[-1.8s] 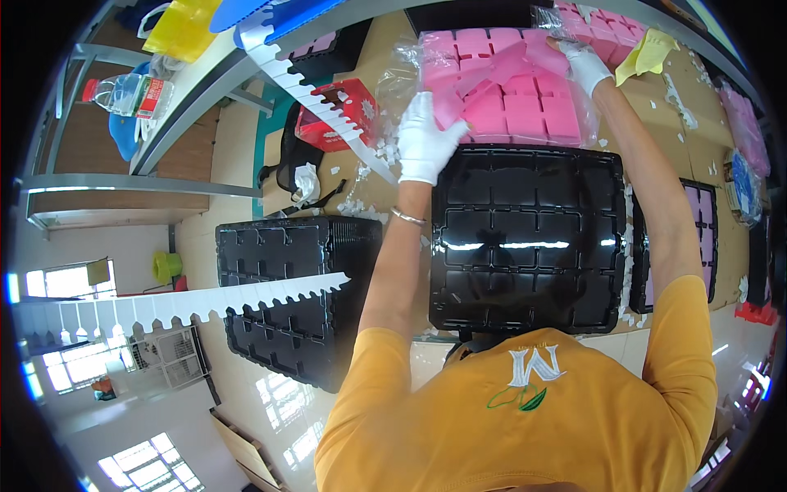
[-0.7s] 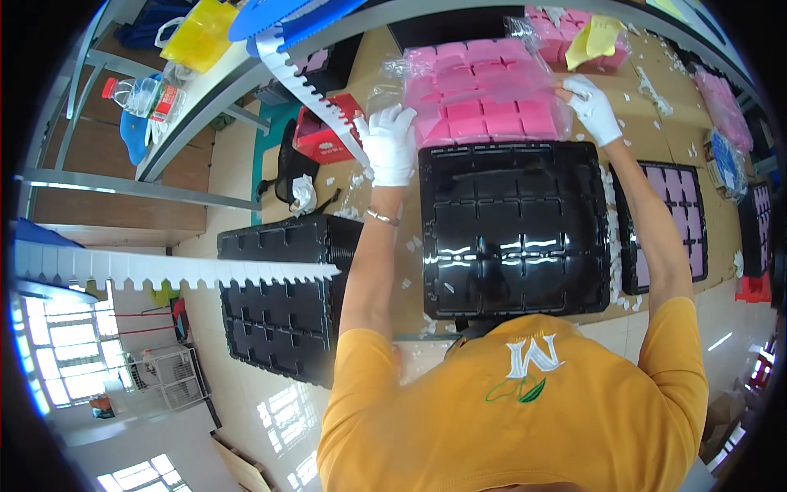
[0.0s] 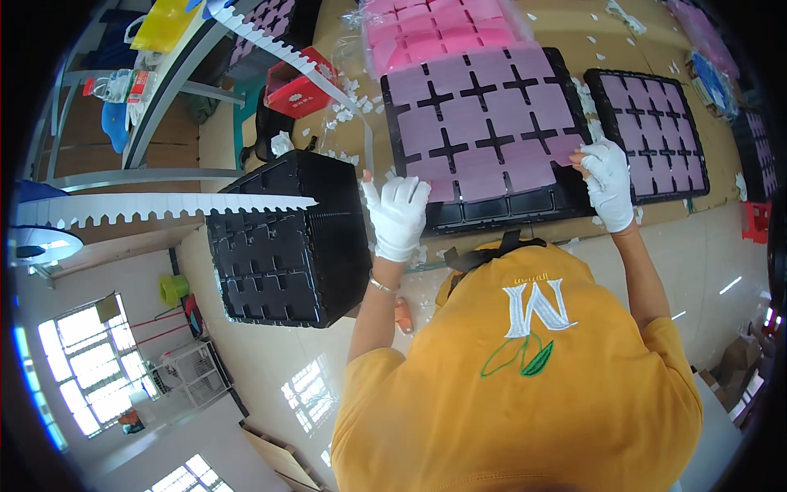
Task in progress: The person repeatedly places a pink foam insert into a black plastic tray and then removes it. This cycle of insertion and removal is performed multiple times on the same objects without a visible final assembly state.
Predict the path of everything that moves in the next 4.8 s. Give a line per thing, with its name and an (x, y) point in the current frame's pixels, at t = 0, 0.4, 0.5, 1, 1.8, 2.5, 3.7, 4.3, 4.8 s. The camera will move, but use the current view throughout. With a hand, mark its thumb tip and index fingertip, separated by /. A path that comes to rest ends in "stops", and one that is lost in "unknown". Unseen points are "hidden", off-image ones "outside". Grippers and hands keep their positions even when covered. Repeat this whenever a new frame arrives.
left hand: (418, 191)/(425, 187) (424, 213)/(432, 206) (430, 215)/(432, 208) (457, 219)/(435, 187) (453, 242)/(432, 215) (427, 235)/(411, 220) (436, 110)/(418, 92) (378, 243)/(371, 236) (395, 258)/(389, 252)
right hand: (579, 166)/(580, 159) (580, 193)/(578, 186) (577, 198)/(577, 189) (561, 218)/(574, 180) (570, 216)/(583, 183) (576, 175)/(583, 141) (531, 94)/(544, 72) (444, 197)/(440, 200) (442, 201)/(433, 212)

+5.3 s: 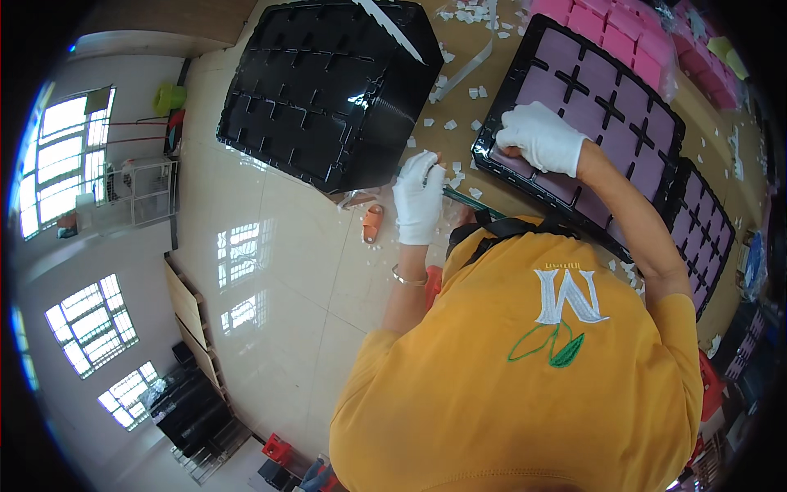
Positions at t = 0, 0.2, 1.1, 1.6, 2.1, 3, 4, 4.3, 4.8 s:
left hand: (439, 168)/(437, 157) (445, 167)/(443, 156) (486, 160)/(481, 151) (493, 166)/(481, 156) (482, 165)/(476, 155) (490, 164)/(484, 152) (488, 161)/(476, 164) (488, 155)/(473, 155) (485, 156)/(476, 156)
right hand: (514, 150)/(512, 152) (506, 152)/(504, 153) (547, 136)/(549, 139) (510, 128)/(508, 129) (507, 129)/(511, 128) (540, 184)/(549, 179) (593, 206)/(599, 201) (593, 204)/(599, 201) (598, 197)/(602, 194)

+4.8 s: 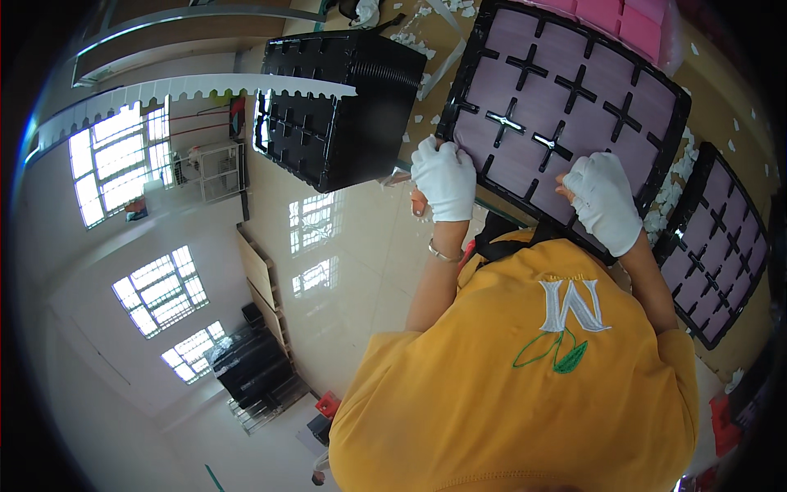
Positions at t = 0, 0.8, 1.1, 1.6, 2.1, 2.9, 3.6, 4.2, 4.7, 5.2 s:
pink foam sheet: (566, 117) (566, 117) (566, 117) (566, 117) (566, 117) (566, 117) (566, 117) (569, 116) (612, 134) (710, 266)
black plastic tray: (566, 118) (566, 118) (566, 118) (566, 118) (566, 118) (566, 118) (566, 118) (567, 118) (609, 135) (708, 266)
left hand: (457, 150)/(450, 150) (451, 156)/(431, 141) (452, 155)/(409, 139) (453, 140)/(404, 113) (472, 115)/(439, 83) (465, 166)/(464, 136) (512, 44)/(508, 23) (466, 74)/(466, 64) (472, 58)/(475, 47) (680, 219)/(676, 212)
right hand: (563, 190)/(570, 187) (561, 192)/(570, 191) (562, 192)/(572, 193) (566, 205)/(574, 201) (611, 198)/(625, 185) (589, 252)/(617, 236) (649, 120)/(670, 109) (667, 178)/(671, 176) (700, 211)/(699, 209) (737, 319)/(735, 320)

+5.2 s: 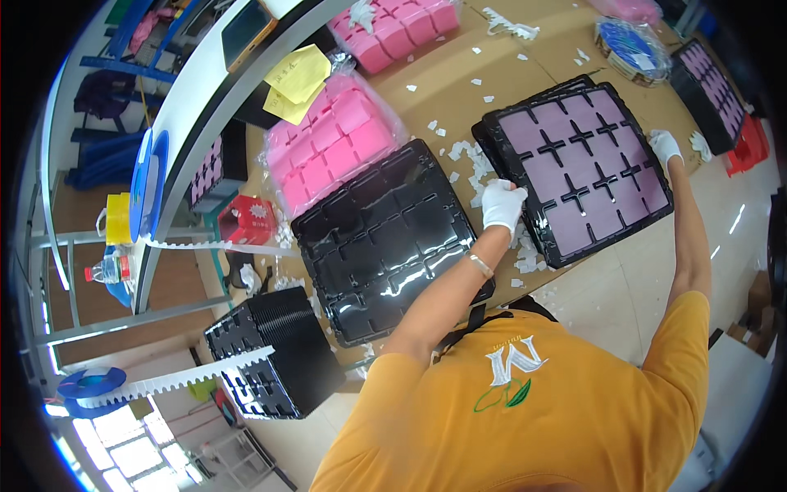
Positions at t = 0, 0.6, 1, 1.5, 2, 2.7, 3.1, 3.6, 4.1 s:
pink foam sheet: (583, 167) (573, 164) (557, 158) (541, 176) stops
black plastic tray: (582, 170) (571, 165) (556, 160) (538, 178) stops
narrow strip of white adhesive tabs: (219, 246) (219, 246) (219, 246) (217, 227) (219, 246) (225, 250) (225, 254) (215, 243) (229, 267)
small white adhesive tab: hidden hidden hidden hidden hidden (291, 240) (341, 215) (313, 241) (313, 241)
small white adhesive tab: hidden hidden hidden hidden hidden hidden hidden (243, 249) (300, 317)
left hand: (522, 191)/(516, 191) (516, 195)/(507, 192) (517, 194)/(507, 188) (247, 238)/(233, 230) (262, 271)/(255, 260) (255, 271)/(248, 263) (252, 269)/(250, 259) (255, 267)/(253, 258) (239, 269)/(237, 262)
right hand: (649, 138)/(650, 140) (631, 125)/(631, 126) (623, 120)/(624, 120) (585, 127)/(579, 113) (263, 254)/(263, 240) (294, 235)/(294, 232) (341, 218)/(341, 206) (241, 252)/(246, 237) (293, 314)/(299, 305)

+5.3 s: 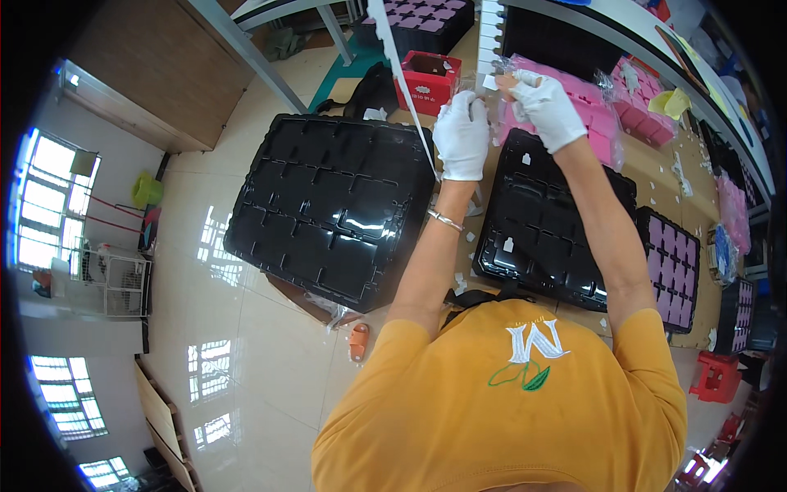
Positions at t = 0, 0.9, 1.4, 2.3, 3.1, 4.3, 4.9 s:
narrow strip of white adhesive tabs: (489, 49) (472, 53) (490, 40) (485, 83) stops
small white adhesive tab: (489, 82) (616, 195) stops
small white adhesive tab: hidden hidden (491, 70) (609, 284) hidden hidden (609, 282)
left hand: (473, 102)/(472, 95) (468, 96)/(470, 97) (487, 101)/(488, 100) (470, 204)/(462, 182) (481, 247)/(453, 217) (486, 242)/(490, 235) (491, 241)/(495, 236)
right hand: (503, 81)/(499, 89) (620, 194)/(621, 190) (497, 71)/(500, 71) (611, 281)/(615, 280) (604, 301)/(602, 290) (607, 298)/(605, 289) (626, 295)/(621, 275)

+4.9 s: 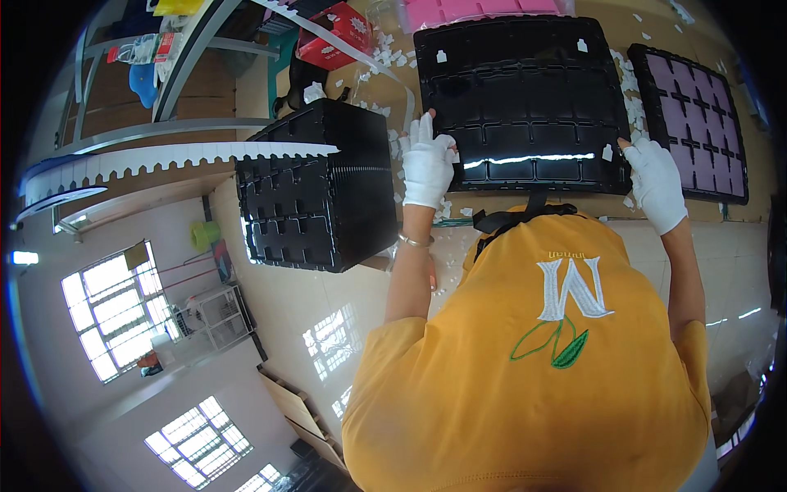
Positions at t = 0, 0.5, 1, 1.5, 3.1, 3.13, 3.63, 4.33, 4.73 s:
left hand: (450, 153)/(451, 147) (401, 197)/(403, 180) (410, 193)/(415, 173) (415, 187)/(418, 171) (420, 185)/(418, 176) (420, 185)/(418, 176) (410, 147)/(409, 139) (441, 61)/(441, 54) (441, 62)/(442, 56)
right hand: (638, 165)/(622, 141) (638, 163)/(629, 150) (618, 156)/(614, 154) (617, 152)/(616, 151) (589, 46)/(592, 46) (590, 45)/(592, 45) (655, 133)/(653, 125) (643, 153)/(635, 130) (646, 153)/(637, 130)

